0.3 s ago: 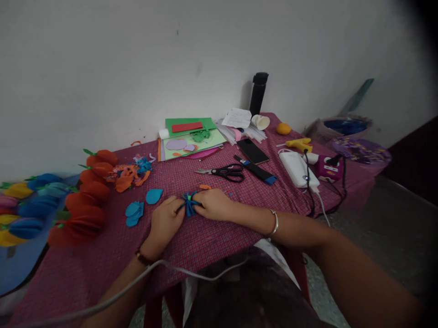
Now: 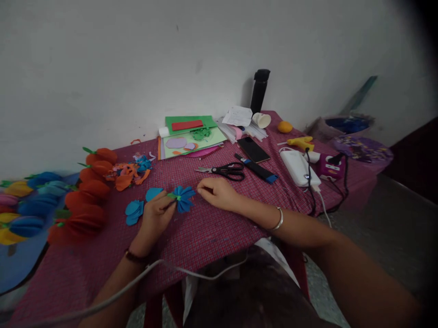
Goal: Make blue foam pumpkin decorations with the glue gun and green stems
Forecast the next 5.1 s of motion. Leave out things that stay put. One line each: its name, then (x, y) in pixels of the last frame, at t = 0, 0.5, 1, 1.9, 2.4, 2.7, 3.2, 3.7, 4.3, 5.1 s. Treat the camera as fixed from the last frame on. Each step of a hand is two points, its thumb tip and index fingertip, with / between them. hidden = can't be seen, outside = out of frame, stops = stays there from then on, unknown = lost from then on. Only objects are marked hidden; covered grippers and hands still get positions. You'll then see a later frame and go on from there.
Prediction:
blue foam pumpkin with green stem: (182, 199) (181, 197) (189, 200) (183, 202) (191, 204) (190, 205) (187, 203) (185, 204) (190, 209) (191, 206)
left hand: (176, 201)/(174, 212) (174, 201)/(174, 210) (182, 204)/(180, 213) (177, 203)/(180, 205) (182, 207)/(185, 208) (183, 207)/(186, 209) (179, 206)/(183, 208) (178, 205)/(181, 209) (166, 199)/(165, 206) (179, 208)/(183, 213)
right hand: (199, 190)/(198, 194) (197, 198)/(196, 201) (198, 199)/(193, 190) (198, 197)/(197, 199) (203, 203)/(192, 204) (197, 204)/(195, 207) (196, 204)/(196, 207) (198, 201)/(195, 200) (196, 206)/(196, 210) (196, 203)/(196, 205)

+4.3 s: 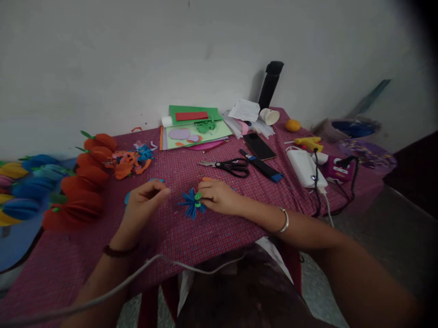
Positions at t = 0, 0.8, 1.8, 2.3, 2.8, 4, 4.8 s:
blue foam pumpkin with green stem: (192, 202) (193, 199) (192, 202) (194, 208) (195, 194) (195, 191) (195, 195)
left hand: (168, 191)/(167, 198) (181, 201)/(185, 206) (183, 202)/(185, 208) (189, 205)/(189, 215) (175, 196)/(176, 199) (167, 198)/(170, 199) (186, 199)/(186, 202)
right hand: (199, 199)/(198, 204) (199, 197)/(199, 198) (201, 198)/(205, 204) (199, 203)/(206, 207) (198, 191)/(204, 197) (200, 188)/(204, 194) (200, 193)/(202, 199)

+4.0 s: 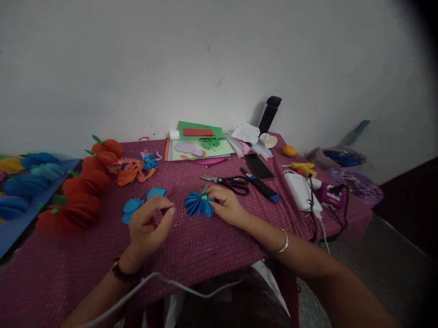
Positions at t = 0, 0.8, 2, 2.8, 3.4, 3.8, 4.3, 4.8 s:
blue foam pumpkin with green stem: (198, 204) (197, 208) (197, 203) (189, 199) (63, 231) (24, 260) (30, 265) (30, 265)
left hand: (172, 209)/(175, 210) (189, 212)/(188, 214) (192, 211)/(180, 220) (178, 203)/(181, 207) (43, 248)/(43, 247) (2, 280)/(4, 279) outside outside
right hand: (204, 202)/(207, 208) (203, 207)/(205, 212) (203, 202)/(209, 209) (202, 208)/(197, 207) (205, 209)/(197, 211) (204, 210)/(198, 211) (205, 209)/(199, 211) (205, 207)/(202, 211)

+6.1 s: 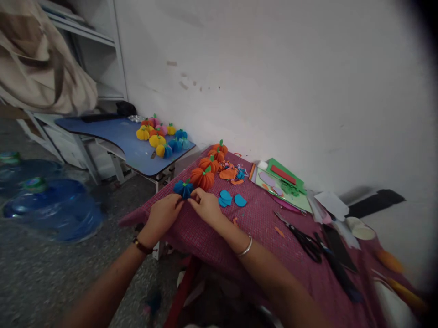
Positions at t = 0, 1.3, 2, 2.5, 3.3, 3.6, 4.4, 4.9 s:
blue foam pumpkin with green stem: (183, 189) (184, 189) (182, 192) (178, 188) (174, 187) (175, 187) (175, 187) (178, 190)
left hand: (182, 202)/(181, 204) (176, 199)/(177, 202) (179, 200)/(177, 205) (167, 192)/(170, 190) (154, 187)/(152, 184) (182, 198)/(176, 198) (176, 195)/(176, 198) (173, 198)/(170, 204)
right hand: (190, 200)/(190, 196) (192, 197)/(192, 200) (187, 199)/(189, 201) (190, 213)/(191, 215) (254, 235)/(247, 237) (227, 219)/(221, 218) (185, 193)/(184, 194) (185, 196)/(185, 197)

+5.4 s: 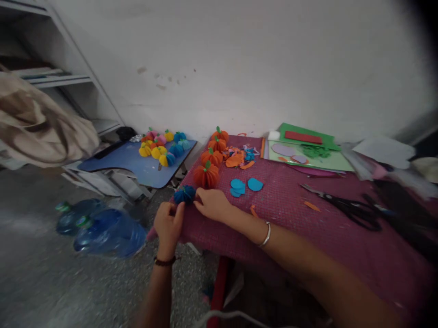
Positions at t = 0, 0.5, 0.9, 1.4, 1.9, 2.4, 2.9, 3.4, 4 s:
stack of blue teardrop foam cutouts: (255, 184) (255, 184) (255, 184) (250, 181) (296, 193) (306, 204) (303, 203) (318, 197) (310, 187)
left hand: (180, 203)/(175, 214) (204, 203)/(203, 205) (254, 178)/(259, 175) (255, 180)/(251, 177) (284, 198)/(290, 190) (301, 206)/(298, 189) (261, 215)/(267, 221) (314, 180)/(310, 198) (309, 188)/(304, 193)
right hand: (195, 201)/(197, 197) (308, 200)/(304, 204) (306, 207)/(300, 208) (311, 204)/(304, 204) (306, 206)/(306, 190) (302, 204)/(305, 205) (306, 204)/(308, 205) (316, 198)/(316, 199) (302, 192)/(303, 190)

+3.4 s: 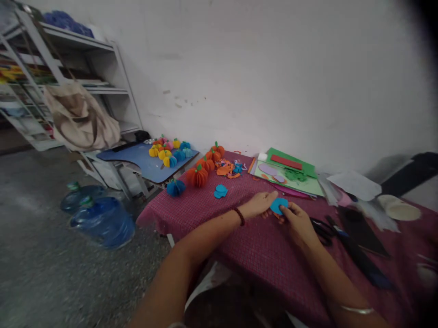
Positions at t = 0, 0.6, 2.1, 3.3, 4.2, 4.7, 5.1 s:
stack of blue teardrop foam cutouts: (279, 206) (273, 196) (274, 205) (264, 213) (271, 200) stops
left hand: (277, 191)/(275, 208) (273, 197)/(270, 202) (269, 196)/(268, 209) (276, 200)/(268, 212) (271, 198)/(265, 201) stops
right hand: (278, 206)/(280, 209) (267, 200)/(271, 201) (270, 202)/(271, 207) (267, 206)/(263, 213) (270, 202)/(272, 204) (283, 199)/(274, 206) (269, 202)/(270, 201)

